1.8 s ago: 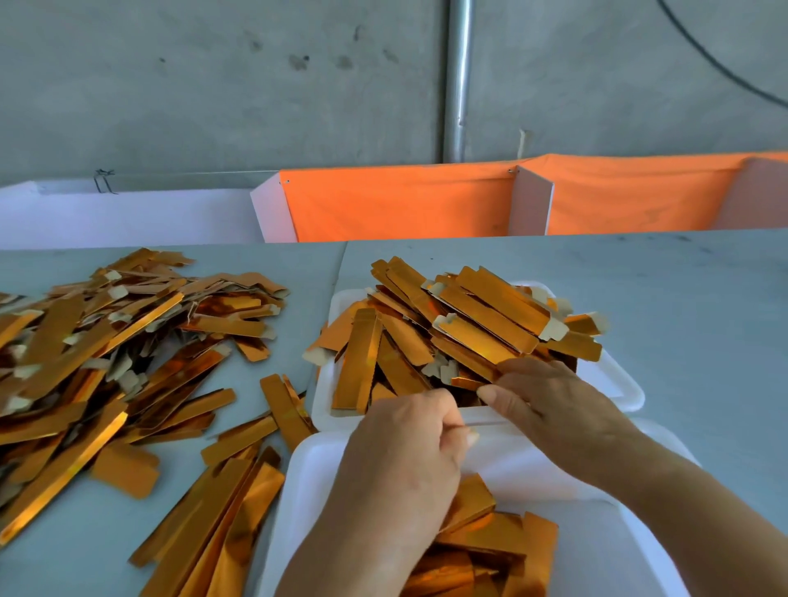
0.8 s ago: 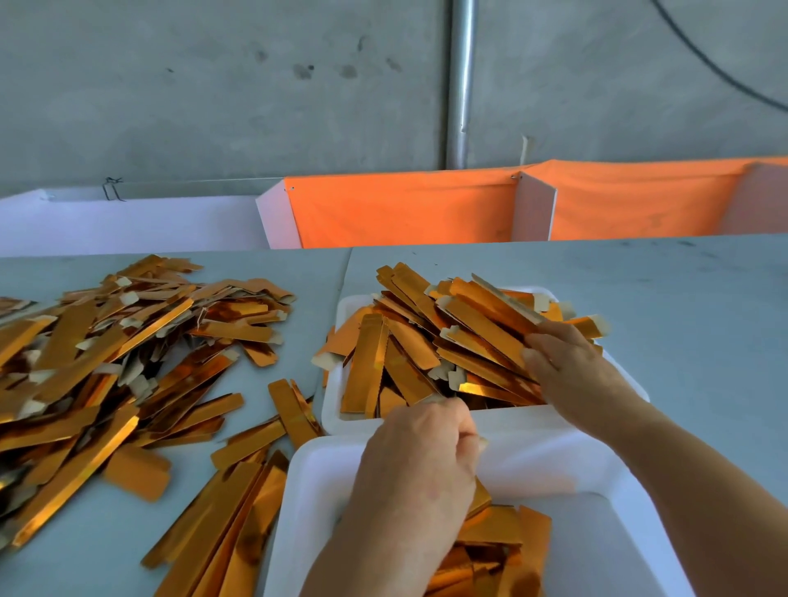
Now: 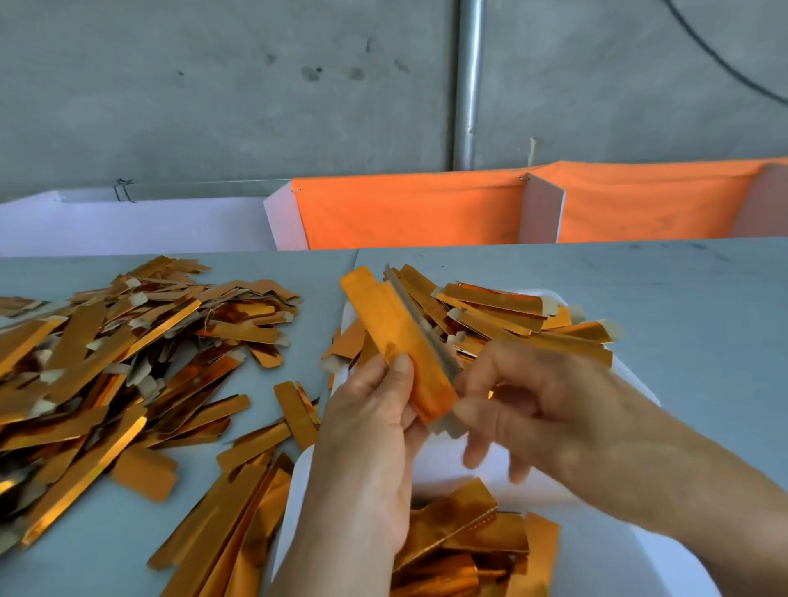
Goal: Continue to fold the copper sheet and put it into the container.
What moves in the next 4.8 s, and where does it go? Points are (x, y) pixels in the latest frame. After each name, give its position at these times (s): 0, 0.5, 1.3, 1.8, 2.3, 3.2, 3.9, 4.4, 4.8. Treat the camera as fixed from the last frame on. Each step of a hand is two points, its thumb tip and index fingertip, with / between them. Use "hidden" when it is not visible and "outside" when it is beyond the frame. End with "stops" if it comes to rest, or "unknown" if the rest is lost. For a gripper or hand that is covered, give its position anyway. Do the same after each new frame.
copper foil cardboard box blank: (404, 346) (471, 368) (485, 388) (491, 397) (494, 405) (499, 433) (511, 444) (497, 448) (496, 397)
left hand: (407, 352)/(439, 344) (465, 363)/(492, 363) (489, 376)/(508, 388) (508, 392)/(516, 405) (528, 428)/(540, 412) (524, 477)/(534, 456) (517, 456)/(538, 463) (516, 373)/(516, 360) (538, 409)/(503, 338)
right hand: (447, 405)/(459, 419) (471, 367)/(501, 344) (545, 394)/(497, 371) (481, 399)/(492, 394) (515, 414)/(495, 415) (531, 310)/(497, 357) (567, 359)/(499, 333) (546, 376)/(547, 384) (532, 363)/(556, 371)

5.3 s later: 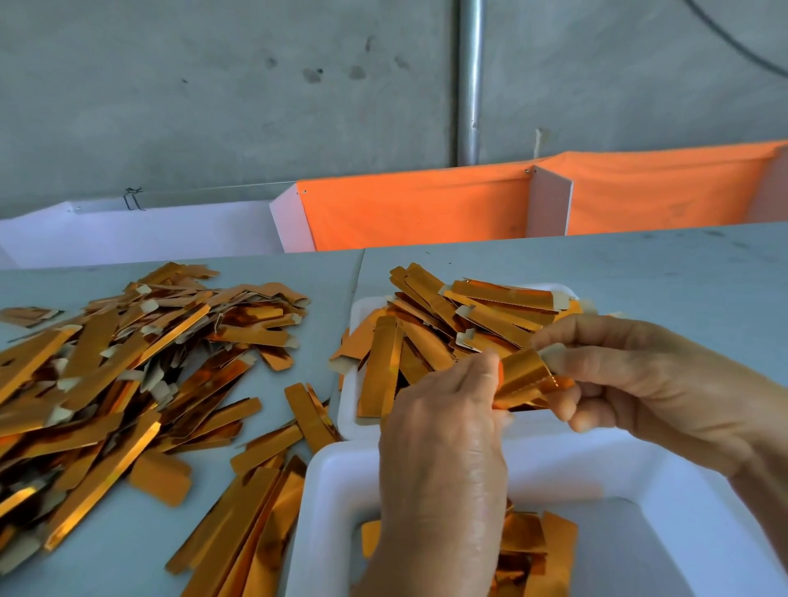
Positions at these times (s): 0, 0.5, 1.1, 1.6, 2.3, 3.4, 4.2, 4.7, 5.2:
copper foil cardboard box blank: (511, 384) (496, 374) (504, 363) (504, 366) (503, 360) (515, 381) (523, 372) (520, 375) (522, 388)
left hand: (529, 463)/(505, 384) (511, 404)/(510, 373) (482, 471)/(469, 360) (558, 389)/(492, 280) (541, 401)/(502, 286) (542, 402)/(508, 301) (560, 404)/(511, 299) (554, 391)/(544, 341) (531, 379)/(539, 395)
right hand: (548, 370)/(525, 363) (550, 366)/(543, 350) (532, 360)/(510, 353) (543, 368)/(523, 332) (536, 370)/(528, 350) (540, 419)/(507, 397) (571, 383)/(533, 362) (572, 361)/(537, 363) (557, 361)/(542, 366)

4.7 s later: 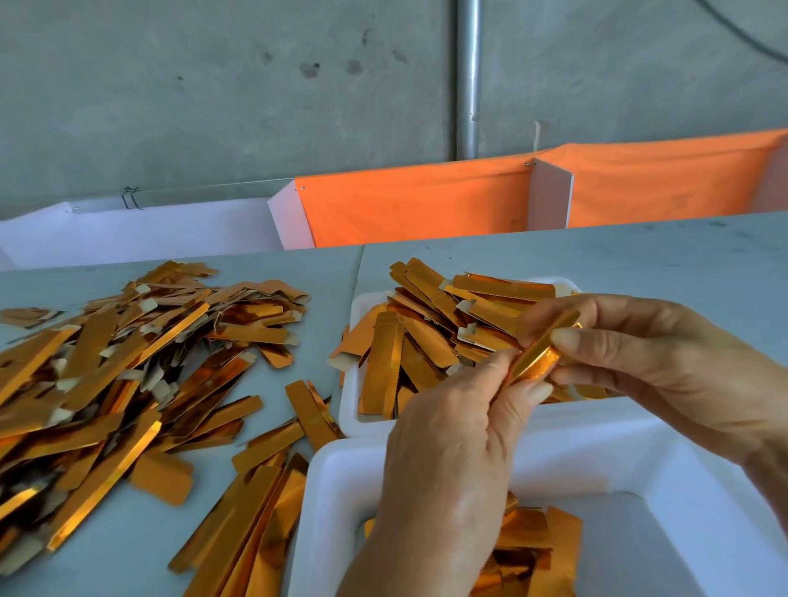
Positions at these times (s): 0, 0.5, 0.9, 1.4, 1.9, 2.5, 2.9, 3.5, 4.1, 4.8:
left hand: (559, 385)/(547, 334) (535, 373)/(543, 389) (541, 426)/(507, 337) (535, 409)/(510, 357) (535, 375)/(523, 283) (533, 376)/(534, 282) (530, 381)/(533, 286) (511, 387)/(524, 289) (524, 396)/(536, 292) (519, 399)/(536, 376)
right hand: (576, 354)/(540, 357) (561, 354)/(546, 359) (528, 333)/(529, 354) (565, 308)/(535, 342) (562, 367)/(538, 348) (598, 348)/(547, 335) (588, 378)/(543, 342) (556, 338)/(532, 337) (542, 393)/(539, 364) (537, 380)/(532, 358)

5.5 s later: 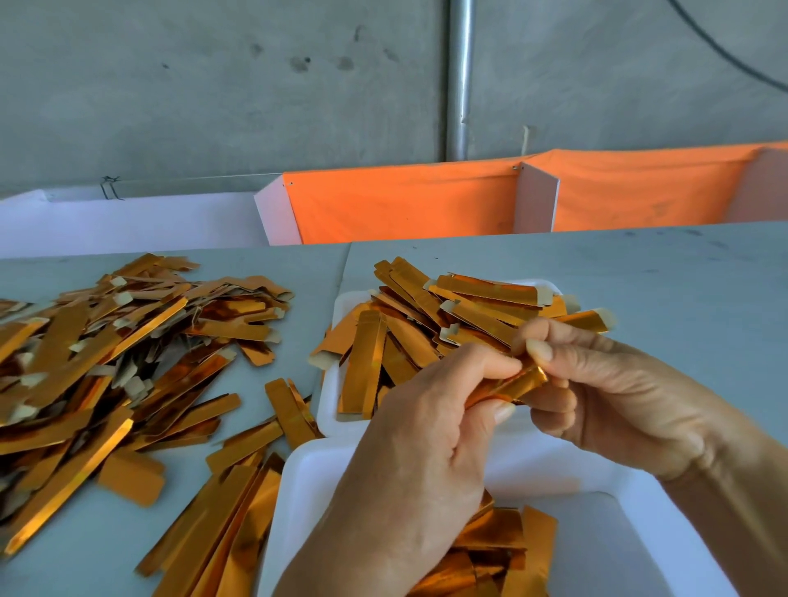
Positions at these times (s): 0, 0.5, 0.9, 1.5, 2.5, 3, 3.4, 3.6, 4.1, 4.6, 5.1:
copper foil cardboard box blank: (499, 388) (494, 380) (484, 382) (471, 377) (477, 382) (475, 381) (474, 381) (473, 386) (476, 385) (466, 379) (467, 391)
left hand: (521, 398)/(548, 369) (505, 395)/(510, 288) (486, 384)/(512, 260) (446, 352)/(461, 307) (458, 376)/(457, 288) (450, 374)/(452, 284) (450, 378)/(455, 288) (451, 377)/(455, 291) (472, 380)/(495, 332) (463, 380)/(470, 308) (452, 372)/(485, 326)
right hand: (549, 362)/(525, 360) (542, 324)/(471, 373) (492, 399)/(479, 386) (510, 329)/(493, 344) (471, 379)/(486, 365) (484, 370)/(487, 357) (472, 383)/(484, 367) (471, 377)/(486, 363) (470, 385)/(488, 369) (476, 391)/(481, 379) (469, 391)/(483, 376)

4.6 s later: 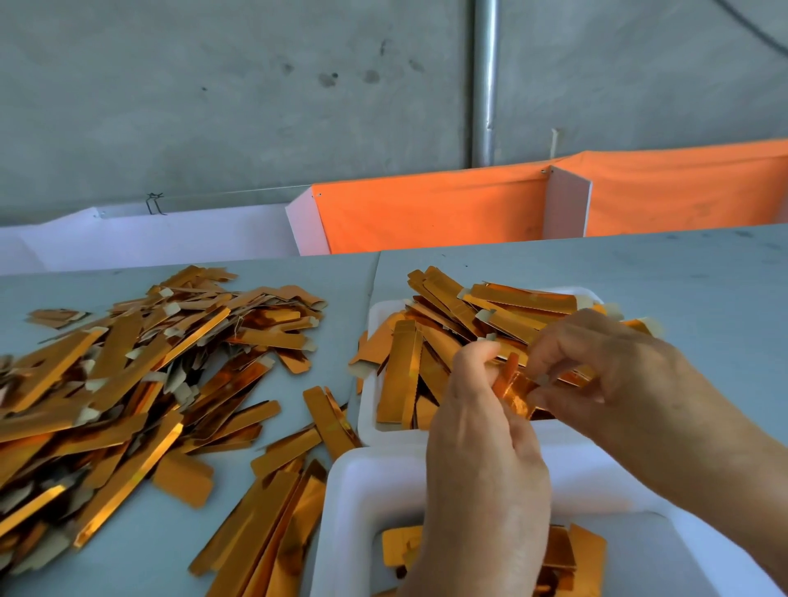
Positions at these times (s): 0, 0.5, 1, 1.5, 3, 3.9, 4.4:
copper foil cardboard box blank: (511, 391) (512, 404) (519, 410) (525, 421) (552, 408) (559, 409) (540, 406)
left hand: (507, 392)/(515, 320) (497, 384)/(531, 338) (499, 382)/(513, 335) (508, 373)/(513, 346) (551, 403)/(538, 383) (618, 426)/(560, 344) (587, 417)/(546, 370)
right hand: (521, 404)/(527, 392) (514, 404)/(529, 389) (511, 424)/(520, 405) (510, 405)/(507, 421) (563, 382)/(558, 366) (592, 365)/(562, 362) (580, 387)/(537, 381)

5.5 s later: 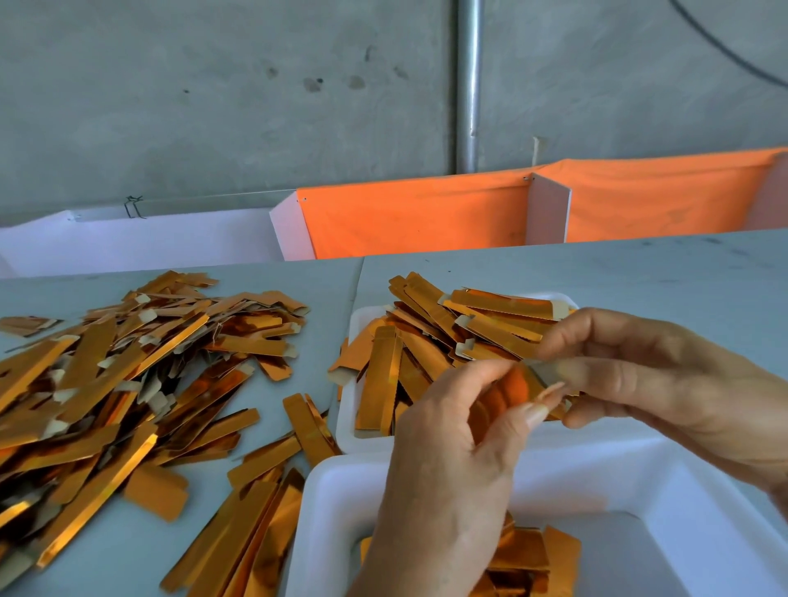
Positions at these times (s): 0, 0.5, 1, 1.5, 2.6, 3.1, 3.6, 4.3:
copper foil cardboard box blank: (505, 396) (512, 407) (512, 401) (518, 408) (514, 407) (520, 407) (522, 407) (526, 410)
left hand: (568, 397)/(566, 374) (557, 416)/(547, 358) (552, 410)/(549, 353) (556, 419)/(546, 361) (553, 418)/(548, 398) (564, 423)/(557, 396) (569, 419)/(542, 403) (577, 427)/(555, 404)
right hand: (588, 387)/(537, 366) (520, 400)/(537, 401) (563, 396)/(522, 380) (549, 407)/(537, 394) (548, 385)/(522, 382) (579, 390)/(538, 380) (582, 393)/(533, 371) (572, 387)/(529, 386)

